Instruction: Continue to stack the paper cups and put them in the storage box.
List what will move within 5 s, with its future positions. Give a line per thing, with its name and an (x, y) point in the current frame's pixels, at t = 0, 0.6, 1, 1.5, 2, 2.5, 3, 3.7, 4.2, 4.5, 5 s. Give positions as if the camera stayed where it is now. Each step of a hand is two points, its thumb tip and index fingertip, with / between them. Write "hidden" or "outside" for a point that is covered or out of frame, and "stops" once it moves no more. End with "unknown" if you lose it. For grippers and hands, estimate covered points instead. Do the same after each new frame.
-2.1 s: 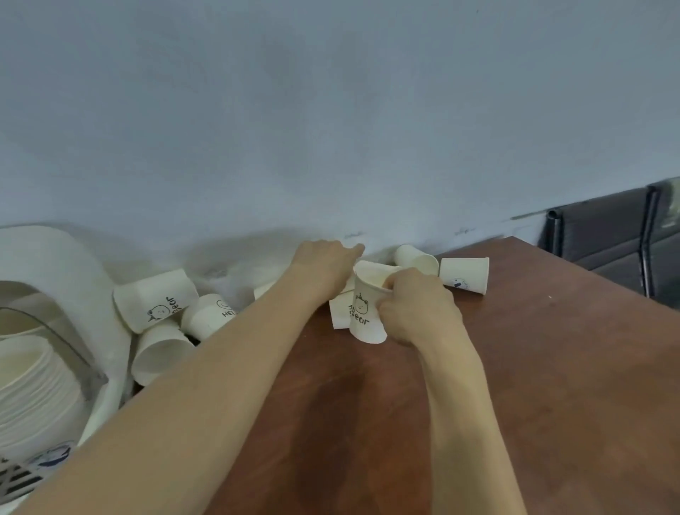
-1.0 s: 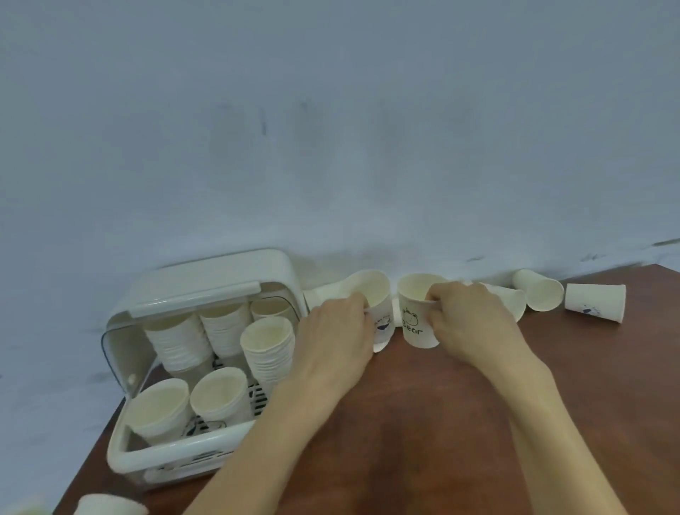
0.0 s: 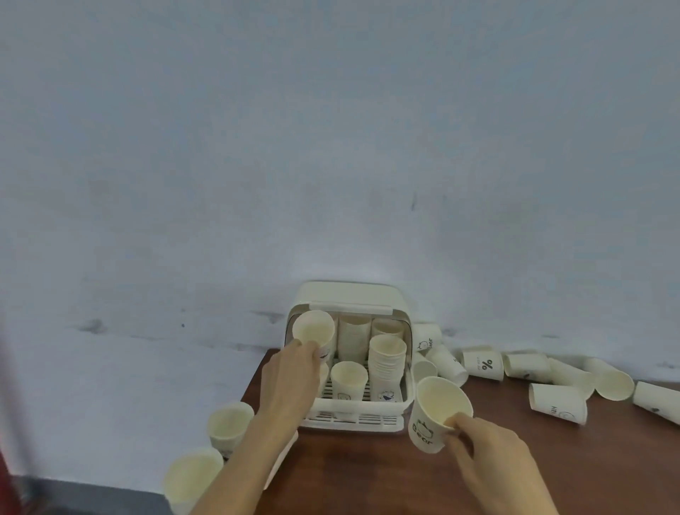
white paper cup with bear drawing: (437, 414) (403, 400) (356, 349) (350, 373) stops
white paper cup with blue logo: (316, 334) (313, 364) (312, 374) stops
left hand: (314, 345)/(316, 355) (307, 372)/(311, 366) (303, 387)/(310, 381) (305, 388)/(313, 377) (307, 393)/(314, 379) (369, 379)/(368, 365) (536, 440)/(529, 408) outside outside (630, 440)/(633, 425) (582, 412)/(589, 410)
right hand: (439, 424)/(439, 425) (406, 413)/(407, 418) (363, 357)/(363, 363) (362, 382)/(360, 381) (367, 395)/(363, 385) (398, 402)/(388, 383) (544, 461)/(560, 433) outside outside outside outside

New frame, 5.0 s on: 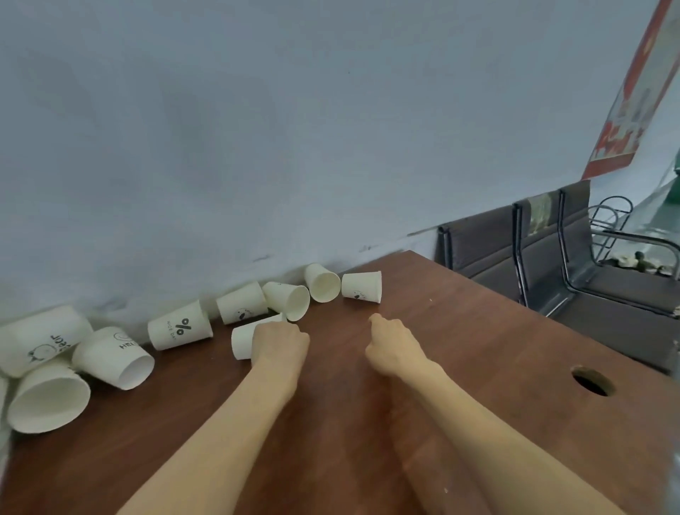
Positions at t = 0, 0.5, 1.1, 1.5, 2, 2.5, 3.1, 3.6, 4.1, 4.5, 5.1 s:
white paper cup with HELLO print: (255, 338) (312, 319) (304, 323) (276, 365) (68, 492) outside hidden hidden outside outside outside
white paper cup with blue logo: (362, 287) (362, 287) (363, 285) (363, 287) (229, 348) outside outside outside outside outside outside
left hand: (278, 346)/(290, 337) (305, 334)/(316, 312) (293, 320)/(297, 312) (263, 341)/(266, 338) outside/(5, 458) unknown
right hand: (377, 341)/(374, 327) (373, 309)/(381, 301) (369, 297)/(375, 289) (377, 298)/(372, 282) (252, 365)/(247, 362) outside outside outside outside outside outside

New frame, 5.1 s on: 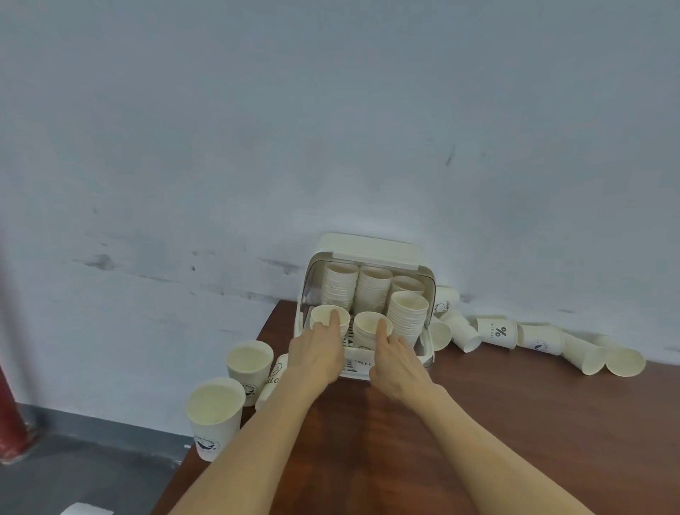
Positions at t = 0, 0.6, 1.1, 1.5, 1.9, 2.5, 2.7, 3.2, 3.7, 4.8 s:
white paper cup with dark round logo: (215, 417) (215, 417) (215, 417) (227, 408) (234, 425) (280, 425) (298, 409) (320, 396) (331, 295) (333, 321)
white paper cup with HELLO print: (273, 382) (273, 382) (273, 382) (273, 382) (286, 384) (317, 382) (343, 350) (372, 321) stops
left hand: (333, 340)/(334, 309) (351, 392)/(351, 359) (239, 422)/(240, 404) (235, 423)/(228, 434) (236, 430)/(233, 438) (286, 436)/(279, 451) (303, 417)/(299, 429) (325, 405)/(319, 418) (331, 301)/(326, 312) (325, 327)/(326, 325)
right hand: (380, 362)/(382, 316) (398, 410)/(388, 391) (335, 402)/(328, 389) (299, 379)/(303, 371) (270, 385)/(292, 370) (334, 380)/(334, 391) (360, 350)/(356, 354) (389, 323)/(384, 328) (382, 348)/(378, 341) (375, 366)/(377, 341)

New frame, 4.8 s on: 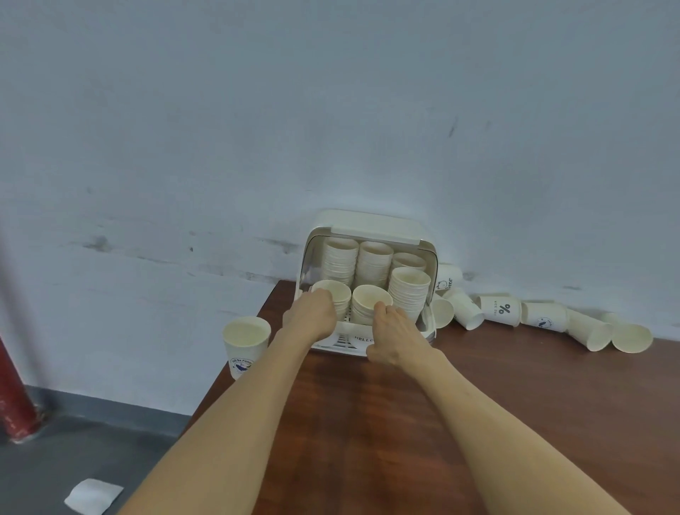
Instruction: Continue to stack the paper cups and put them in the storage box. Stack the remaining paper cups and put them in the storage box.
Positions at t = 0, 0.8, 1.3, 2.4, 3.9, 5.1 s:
white paper cup with blue logo: (245, 346) (247, 335) (268, 340) (381, 275) (327, 291) (327, 291)
white paper cup: (441, 311) (441, 311) (441, 311) (441, 311) (440, 310) (466, 263)
left hand: (324, 303)/(325, 301) (255, 351)/(261, 347) (267, 346)/(269, 341) (385, 267)/(380, 279) (434, 310)/(435, 308) (408, 279)/(409, 284)
right hand: (375, 342)/(377, 316) (393, 332)/(392, 309) (412, 347)/(408, 335) (465, 367)/(460, 348) (454, 329)/(447, 320) (476, 281)/(479, 279)

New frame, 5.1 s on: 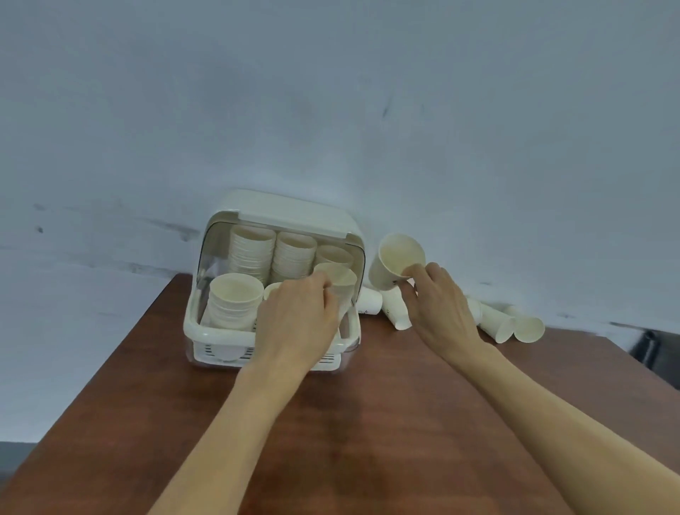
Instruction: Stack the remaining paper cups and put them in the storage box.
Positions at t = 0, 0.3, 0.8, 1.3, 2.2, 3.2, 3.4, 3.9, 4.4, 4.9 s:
white paper cup: (395, 261) (315, 253) (285, 296) stops
white paper cup with HELLO print: (396, 308) (396, 308) (396, 308) (396, 308) (396, 308) (396, 308) (399, 308) (409, 327) (419, 338) (423, 334)
white paper cup with percent sign: (426, 305) (426, 305) (426, 305) (426, 305) (426, 305) (426, 305) (426, 305) (426, 305) (420, 303) (441, 310)
left hand: (330, 283)/(331, 288) (277, 265)/(284, 256) (248, 263)/(252, 264) (283, 280)/(284, 277) (380, 326)/(384, 311) (405, 290)/(394, 288) (408, 296)/(395, 293) (408, 309)/(413, 312) (417, 321)/(416, 323) (428, 319)/(429, 323)
right hand: (405, 282)/(408, 280) (324, 269)/(326, 268) (305, 317)/(302, 311) (330, 320)/(319, 297) (475, 357)/(469, 315) (516, 364)/(512, 341) (500, 354)/(496, 331) (462, 327)/(458, 310) (430, 321)/(428, 317) (464, 308)/(453, 312)

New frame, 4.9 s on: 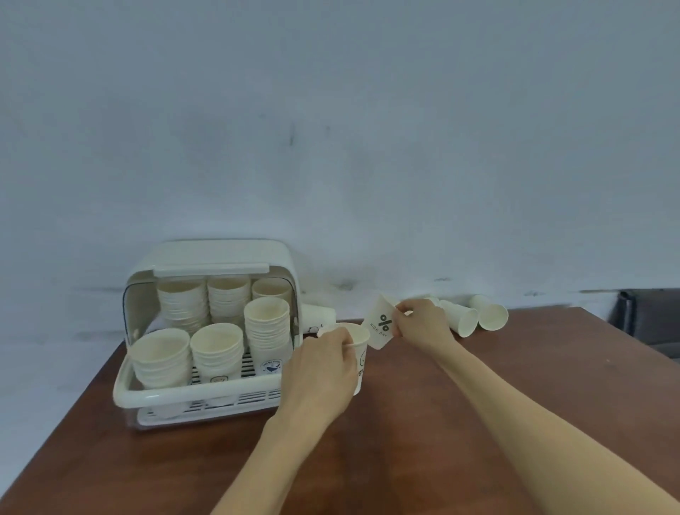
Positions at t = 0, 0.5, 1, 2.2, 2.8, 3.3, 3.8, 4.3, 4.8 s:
white paper cup with HELLO print: (350, 356) (270, 401) (213, 375) (120, 314) (148, 348) (153, 348) (153, 348) hidden hidden
white paper cup with percent sign: (381, 322) (337, 357) (299, 370) (211, 344) (213, 344) (213, 344) (213, 344) hidden hidden
left hand: (346, 342)/(352, 344) (260, 384)/(269, 390) (199, 372)/(208, 384) (102, 327)/(123, 327) (134, 348)/(145, 351) (156, 351)/(165, 325) (366, 362)/(371, 343) (470, 347)/(472, 332) (480, 343)/(483, 340)
right hand: (400, 317)/(390, 323) (359, 347)/(350, 351) (316, 360)/(308, 367) (229, 353)/(226, 355) (244, 370)/(228, 342) (274, 377)/(260, 347) (381, 356)/(375, 324) (529, 360)/(519, 341) (560, 360)/(552, 345)

